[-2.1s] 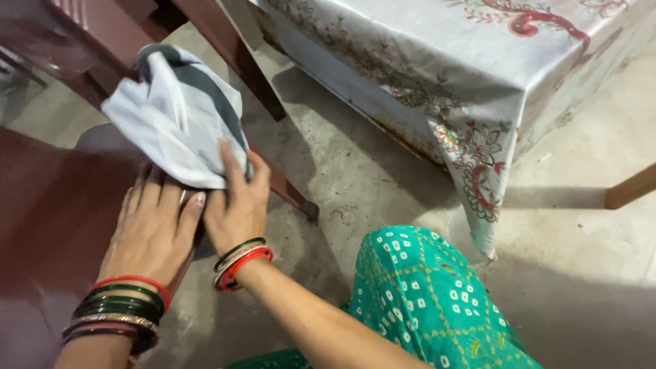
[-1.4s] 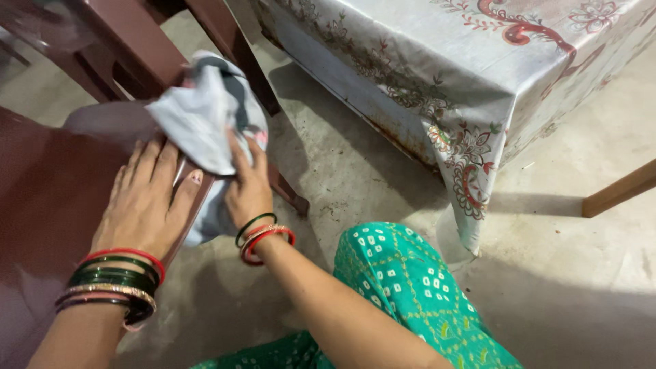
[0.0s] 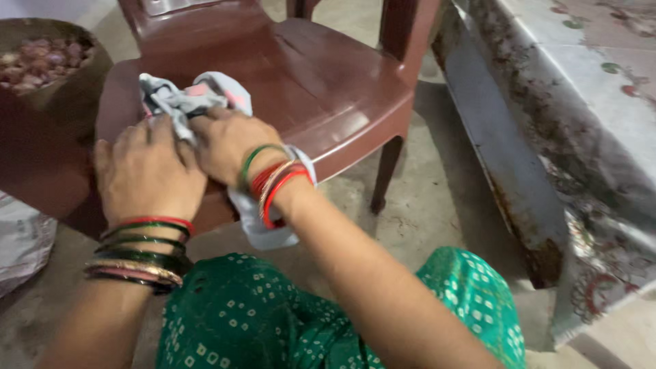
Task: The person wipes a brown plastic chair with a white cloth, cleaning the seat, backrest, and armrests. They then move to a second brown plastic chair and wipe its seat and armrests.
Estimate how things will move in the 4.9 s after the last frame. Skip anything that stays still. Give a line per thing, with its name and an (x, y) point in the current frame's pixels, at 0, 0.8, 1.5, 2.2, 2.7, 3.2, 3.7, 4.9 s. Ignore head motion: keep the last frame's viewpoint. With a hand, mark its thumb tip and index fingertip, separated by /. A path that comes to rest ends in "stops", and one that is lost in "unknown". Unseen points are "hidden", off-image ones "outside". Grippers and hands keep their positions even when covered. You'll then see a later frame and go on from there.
white patterned cloth: (210, 118) (219, 116) (228, 119) (210, 117) (206, 108) (220, 109) (277, 114) (452, 17)
left hand: (183, 146)/(166, 126) (187, 133)/(171, 106) (203, 127)/(190, 102) (200, 124)/(186, 105) (198, 121)/(178, 132) (206, 110)/(183, 122) (261, 116)/(237, 130) (447, 23)/outside
right hand: (197, 147)/(200, 133) (228, 137)/(219, 115) (225, 147)/(227, 127) (222, 124)/(219, 111) (221, 128)/(220, 114) (236, 134)/(230, 118) (291, 142)/(282, 122) (437, 71)/(456, 16)

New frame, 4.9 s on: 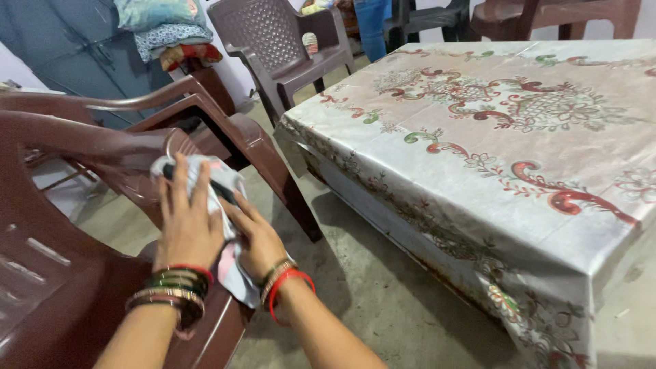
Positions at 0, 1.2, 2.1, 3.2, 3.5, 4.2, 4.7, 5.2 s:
white patterned cloth: (217, 205) (108, 364) outside outside outside outside outside outside
left hand: (217, 211)/(203, 161) outside/(101, 363) outside outside outside outside outside outside
right hand: (246, 241)/(222, 201) outside outside outside outside outside outside outside

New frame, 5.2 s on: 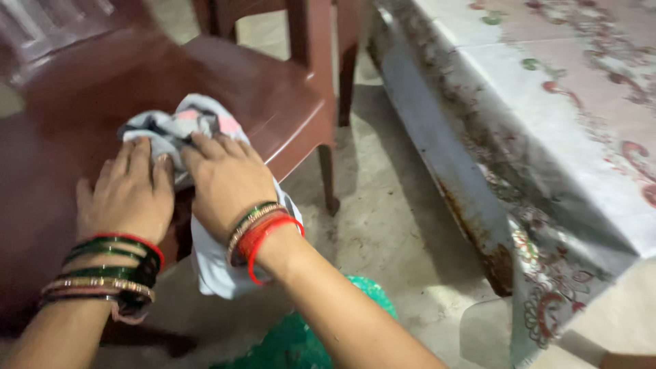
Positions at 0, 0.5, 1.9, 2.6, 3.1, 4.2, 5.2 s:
white patterned cloth: (190, 147) (243, 103) (145, 157) (11, 137) (115, 131) (43, 171) outside
left hand: (166, 161)/(142, 136) (220, 127)/(201, 93) (126, 191)/(100, 152) (85, 185)/(2, 146) (73, 164)/(41, 140) (15, 174)/(17, 141) outside
right hand: (203, 183)/(188, 152) (246, 140)/(240, 111) (182, 177)/(142, 163) (50, 151)/(1, 137) (130, 150)/(118, 141) (66, 184)/(97, 179) (36, 229)/(32, 202)

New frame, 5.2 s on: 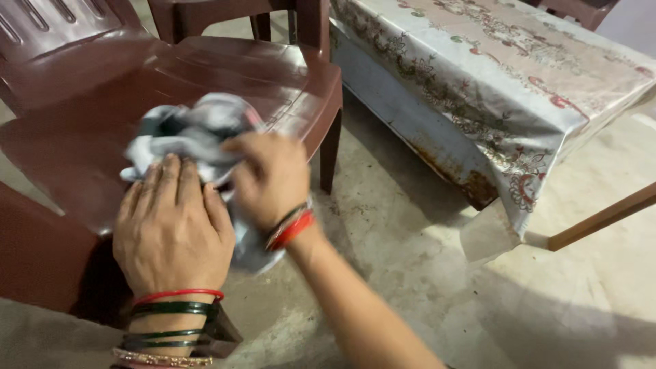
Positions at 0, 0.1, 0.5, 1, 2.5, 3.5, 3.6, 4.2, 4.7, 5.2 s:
white patterned cloth: (203, 149) (193, 152) (193, 179) (263, 143) (326, 110) (261, 136) (246, 145) (217, 163) (212, 158) (211, 144)
left hand: (207, 185)/(185, 159) (207, 188)/(180, 159) (200, 216)/(180, 189) (270, 193)/(241, 158) (312, 122)/(287, 90) (216, 186)/(191, 163) (218, 178)/(182, 148) (215, 187)/(187, 165) (210, 192)/(189, 183) (219, 187)/(188, 172)
right hand: (244, 167)/(230, 150) (227, 188)/(216, 168) (224, 198)/(212, 181) (285, 161)/(274, 140) (317, 114)/(329, 93) (265, 140)/(263, 133) (241, 164)/(243, 151) (225, 195)/(222, 174) (225, 183)/(223, 160) (227, 175)/(218, 152)

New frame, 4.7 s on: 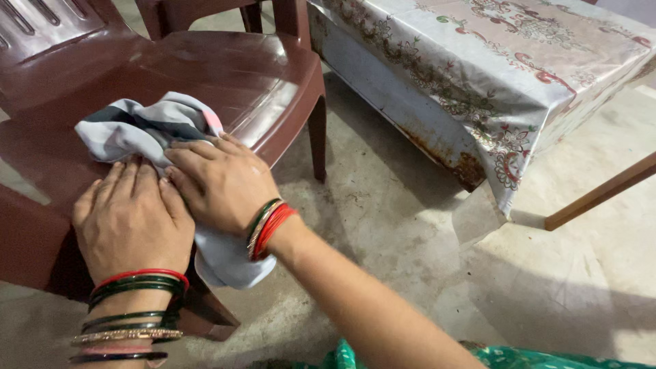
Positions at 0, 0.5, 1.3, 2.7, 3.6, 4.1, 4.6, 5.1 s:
white patterned cloth: (166, 144) (165, 129) (284, 59) (127, 156) (80, 143) (163, 132) (214, 132) (279, 88)
left hand: (166, 178)/(147, 170) (178, 174)/(147, 160) (259, 116)/(222, 104) (116, 138)/(112, 141) (107, 167)/(69, 151) (158, 170)/(144, 174) (193, 154)/(151, 140) (273, 117)/(240, 106)
right hand: (180, 168)/(180, 146) (184, 160)/(177, 138) (286, 65)/(282, 48) (165, 193)/(142, 166) (125, 165)/(109, 148) (185, 176)/(179, 150) (223, 161)/(223, 149) (277, 101)/(278, 85)

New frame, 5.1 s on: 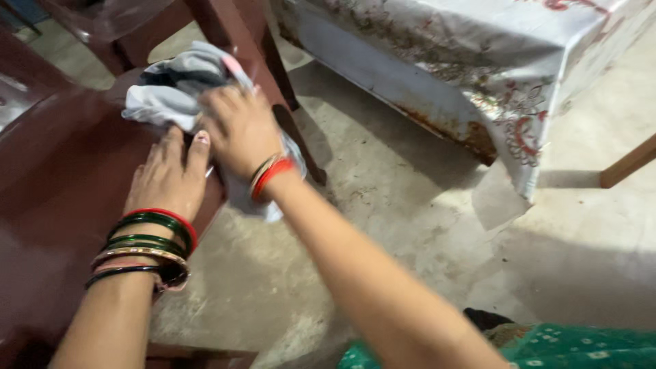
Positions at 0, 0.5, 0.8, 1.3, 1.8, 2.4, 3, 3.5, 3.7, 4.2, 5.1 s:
white patterned cloth: (203, 103) (252, 73) (238, 87) (230, 92) (176, 155) outside hidden outside outside outside outside
left hand: (202, 138)/(176, 130) (220, 144)/(199, 113) (223, 146)/(203, 116) (212, 139)/(195, 117) (168, 193)/(167, 176) outside outside unknown
right hand: (204, 118)/(202, 99) (239, 82)/(266, 61) (223, 132)/(256, 104) (213, 146)/(249, 108) (157, 218)/(164, 167) outside outside outside outside outside outside

